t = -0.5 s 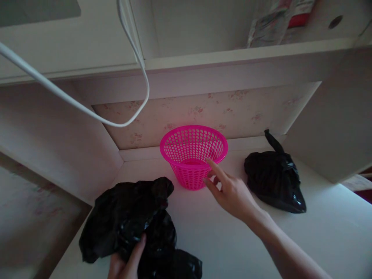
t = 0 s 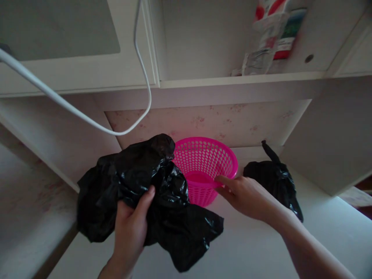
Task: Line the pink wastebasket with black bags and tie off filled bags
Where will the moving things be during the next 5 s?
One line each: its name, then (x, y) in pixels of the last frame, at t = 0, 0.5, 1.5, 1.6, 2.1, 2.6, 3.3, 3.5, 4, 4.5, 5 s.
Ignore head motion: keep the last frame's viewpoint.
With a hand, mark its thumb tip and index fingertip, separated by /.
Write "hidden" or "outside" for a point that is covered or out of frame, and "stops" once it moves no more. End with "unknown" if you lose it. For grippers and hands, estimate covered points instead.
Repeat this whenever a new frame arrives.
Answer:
pink plastic wastebasket: (203, 170) (211, 209) (207, 193) stops
empty black trash bag: (145, 198) (181, 168) (182, 145) (185, 142) (193, 152) (196, 158) (199, 162) (198, 164) (205, 195) (207, 203) (207, 190)
left hand: (151, 183)/(143, 179) (184, 150)/(179, 144) (185, 164)/(187, 164) (174, 156)/(175, 159) (156, 140)/(148, 138) (161, 148)/(156, 136) (160, 154)/(167, 152) (152, 156)/(159, 154) (149, 193)/(157, 194) (139, 193)/(152, 191) (175, 196)/(181, 190)
right hand: (219, 186)/(216, 185) (239, 236)/(232, 240) (225, 158)/(216, 150) (226, 162)/(218, 153) (223, 183)/(212, 172) (220, 189)/(212, 188) (229, 180)/(221, 160) (234, 173)/(231, 175) (261, 232)/(239, 198) (271, 269)/(237, 232) (249, 236)/(248, 236)

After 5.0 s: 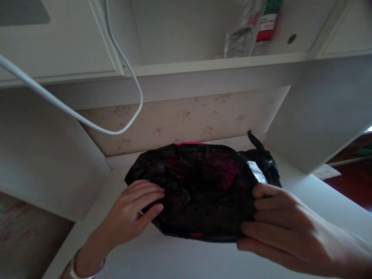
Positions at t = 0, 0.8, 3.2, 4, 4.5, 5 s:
empty black trash bag: (195, 192) (189, 189) (167, 200) (171, 196) (171, 190) (176, 202)
left hand: (161, 203)/(167, 195) (169, 225)/(180, 227) unknown
right hand: (241, 241)/(240, 237) (245, 190)/(252, 205) (213, 167)/(208, 153) (202, 219)/(206, 204) (179, 236)/(186, 229) (225, 201)/(215, 222)

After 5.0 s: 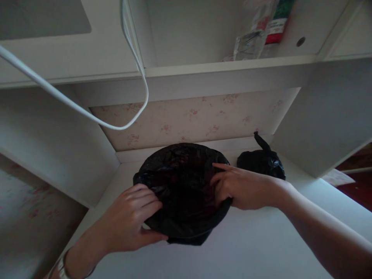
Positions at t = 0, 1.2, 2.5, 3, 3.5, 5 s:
empty black trash bag: (183, 192) (186, 196) (185, 202) (180, 202) (183, 204) (187, 200)
left hand: (168, 234)/(162, 214) (185, 263)/(179, 217) (199, 259)/(170, 247) (182, 277)/(178, 222) (162, 217)/(158, 235) (187, 265)/(186, 239)
right hand: (229, 195)/(219, 212) (205, 239)/(206, 237) (237, 260)/(203, 231) (211, 222)/(212, 221) (215, 232)/(214, 220) (220, 276)/(223, 245)

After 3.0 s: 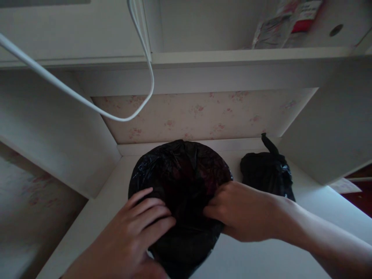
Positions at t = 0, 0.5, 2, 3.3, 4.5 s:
empty black trash bag: (181, 201) (185, 204) (189, 199) (186, 200) (195, 193)
left hand: outside/(179, 224) (162, 217)/(157, 235) (187, 268)/(186, 241) outside/(183, 260) (189, 249)/(185, 240)
right hand: (214, 225)/(214, 223) (217, 236)/(217, 223) outside/(224, 250) (218, 269)/(206, 240) (203, 272)/(198, 246)

